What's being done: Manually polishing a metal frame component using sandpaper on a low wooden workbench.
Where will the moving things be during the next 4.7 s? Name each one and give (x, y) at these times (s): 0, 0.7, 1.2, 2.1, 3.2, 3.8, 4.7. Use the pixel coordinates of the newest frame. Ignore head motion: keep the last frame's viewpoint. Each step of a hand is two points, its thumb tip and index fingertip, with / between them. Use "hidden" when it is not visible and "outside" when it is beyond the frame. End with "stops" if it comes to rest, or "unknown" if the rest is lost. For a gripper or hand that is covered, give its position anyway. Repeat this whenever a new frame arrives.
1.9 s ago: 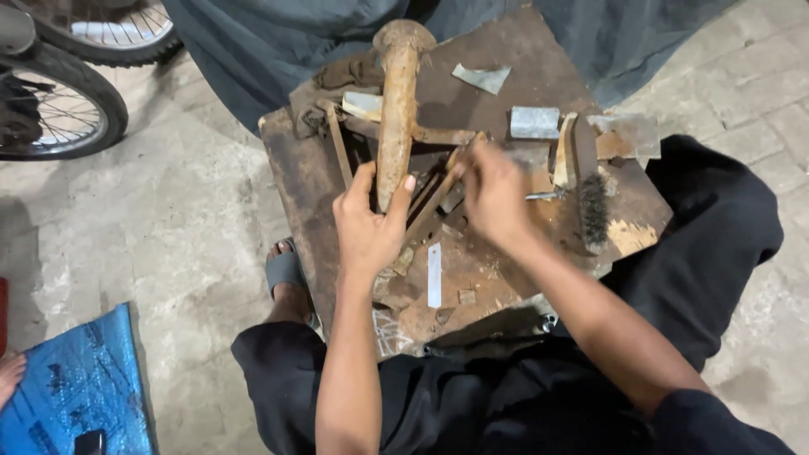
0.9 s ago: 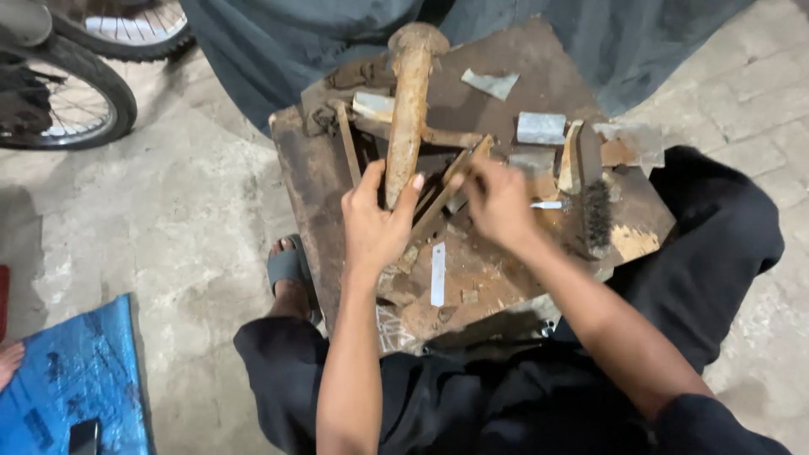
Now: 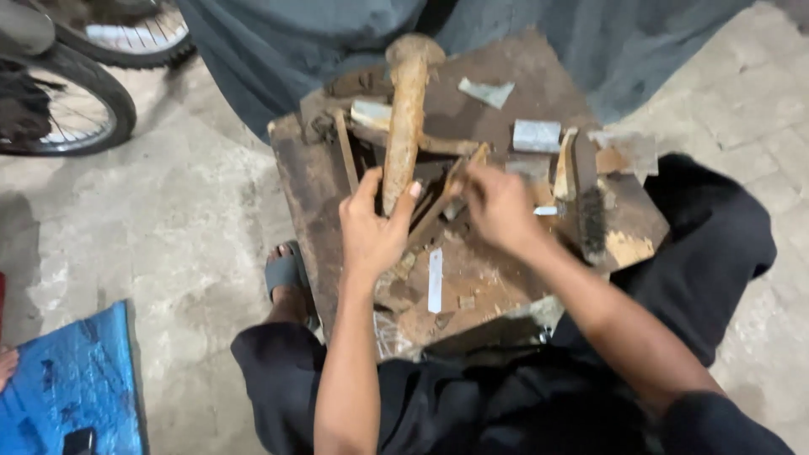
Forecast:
small folded brown sandpaper piece: (458, 179) (479, 153) (453, 182) stops
right hand: (465, 190)/(463, 190) (483, 158)/(488, 160) (453, 191)/(454, 190) (445, 191)/(450, 193) stops

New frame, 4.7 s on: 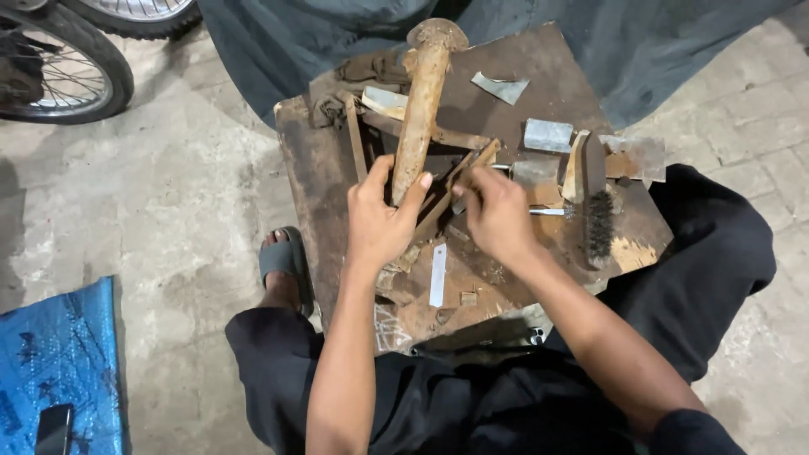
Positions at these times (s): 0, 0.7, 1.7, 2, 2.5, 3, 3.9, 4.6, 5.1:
small folded brown sandpaper piece: (460, 179) (493, 162) (471, 177) (471, 168) (461, 176) (465, 165) (464, 163) (462, 174) (464, 175)
right hand: (457, 190)/(462, 193) (487, 173)/(498, 173) (466, 205)/(462, 191) (473, 230)/(464, 188) (440, 254)/(454, 190) (465, 238)/(459, 178) (465, 219)/(469, 166) (459, 239)/(458, 184) (467, 240)/(459, 184)

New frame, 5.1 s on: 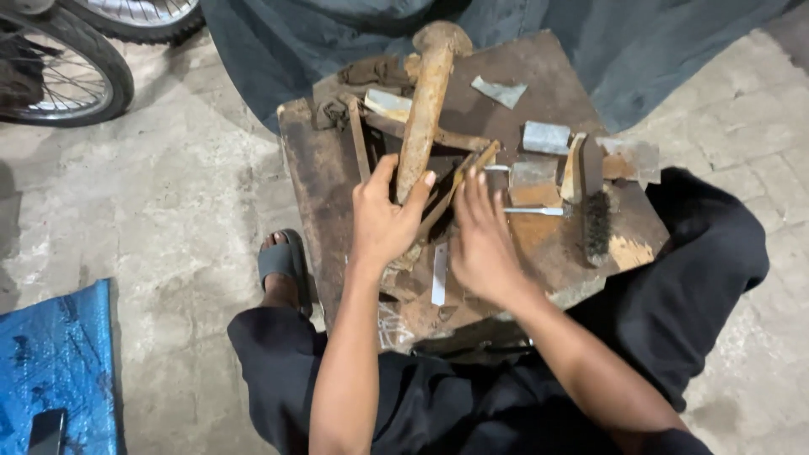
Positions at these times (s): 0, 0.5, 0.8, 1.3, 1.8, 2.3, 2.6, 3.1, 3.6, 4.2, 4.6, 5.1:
small folded brown sandpaper piece: (465, 174) (480, 154) (457, 175) (478, 159) (487, 148) (481, 160) (489, 146) (478, 158) (466, 171) (486, 156) (461, 167) (471, 164)
right hand: (467, 238)/(460, 183) (483, 215)/(479, 161) (471, 238)/(460, 181) (487, 218)/(477, 164) (489, 199)/(491, 153) (485, 221)/(480, 167) (494, 201)/(492, 154) (485, 219)/(477, 157) (477, 240)/(457, 186) (491, 212)/(484, 158) (482, 217)/(468, 164) (491, 217)/(468, 182)

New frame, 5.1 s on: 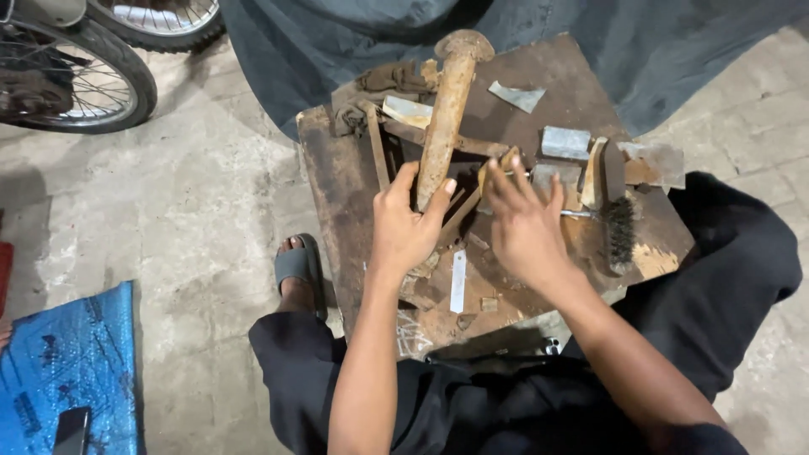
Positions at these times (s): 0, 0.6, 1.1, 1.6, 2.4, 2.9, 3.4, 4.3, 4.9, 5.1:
small folded brown sandpaper piece: (489, 171) (496, 181) (514, 165) (523, 160) (506, 165) (613, 150) (593, 163) (637, 53) (608, 149) (541, 155)
wire brush with wooden handle: (617, 207) (617, 207) (617, 207) (617, 207) (617, 207) (617, 207) (633, 212) (579, 106) stops
right hand: (510, 223)/(486, 189) (490, 203)/(497, 192) (528, 181)/(526, 176) (539, 173)/(536, 172) (514, 174)/(509, 174) (621, 161)/(616, 162) (601, 177)/(599, 171) (635, 72)/(639, 49) (630, 159)/(617, 153) (552, 166)/(549, 164)

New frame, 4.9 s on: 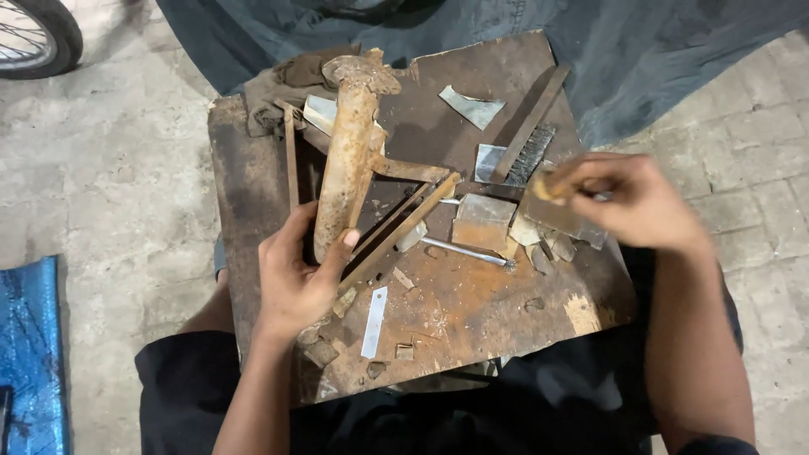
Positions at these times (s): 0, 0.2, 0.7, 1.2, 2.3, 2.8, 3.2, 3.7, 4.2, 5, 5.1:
small folded brown sandpaper piece: (549, 188) (470, 190) (436, 183) (401, 215) (439, 178) (440, 185) (442, 181) (441, 184) (427, 193) (422, 202) (439, 183)
right hand: (570, 203)/(557, 195) (481, 205)/(477, 201) (448, 190)/(443, 190) (405, 238)/(406, 242) (441, 192)/(442, 193) (438, 205)/(436, 206) (443, 197)/(438, 200) (442, 200)/(439, 202) (430, 212)/(428, 216) (420, 220)/(415, 220) (442, 202)/(441, 206)

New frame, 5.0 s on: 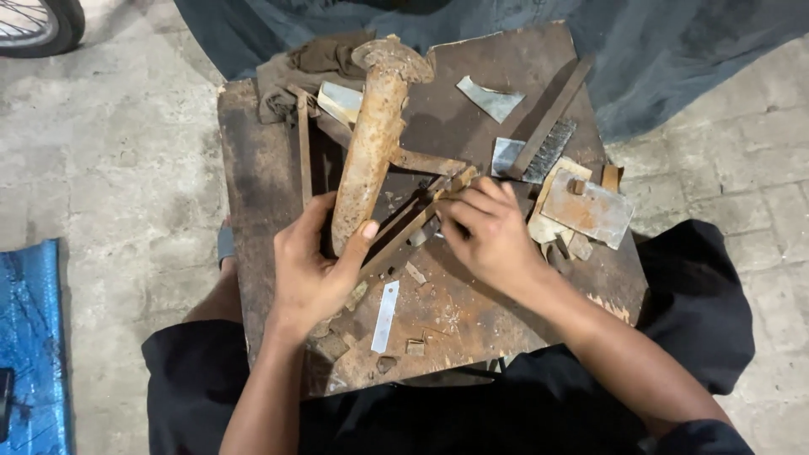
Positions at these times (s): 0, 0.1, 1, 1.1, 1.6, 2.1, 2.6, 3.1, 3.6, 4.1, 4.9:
small folded brown sandpaper piece: (444, 196) (461, 178) (458, 171) (451, 185) (456, 184) (439, 208) (461, 176) (464, 180) (466, 176) (450, 187) (468, 177)
right hand: (441, 215)/(436, 214) (463, 197)/(462, 201) (464, 182)/(462, 186) (456, 207)/(456, 215) (462, 194)/(460, 199) (438, 221)/(445, 228) (465, 183)/(464, 185) (459, 189)/(460, 182) (469, 175)/(469, 170) (450, 194)/(448, 195) (469, 175)/(472, 179)

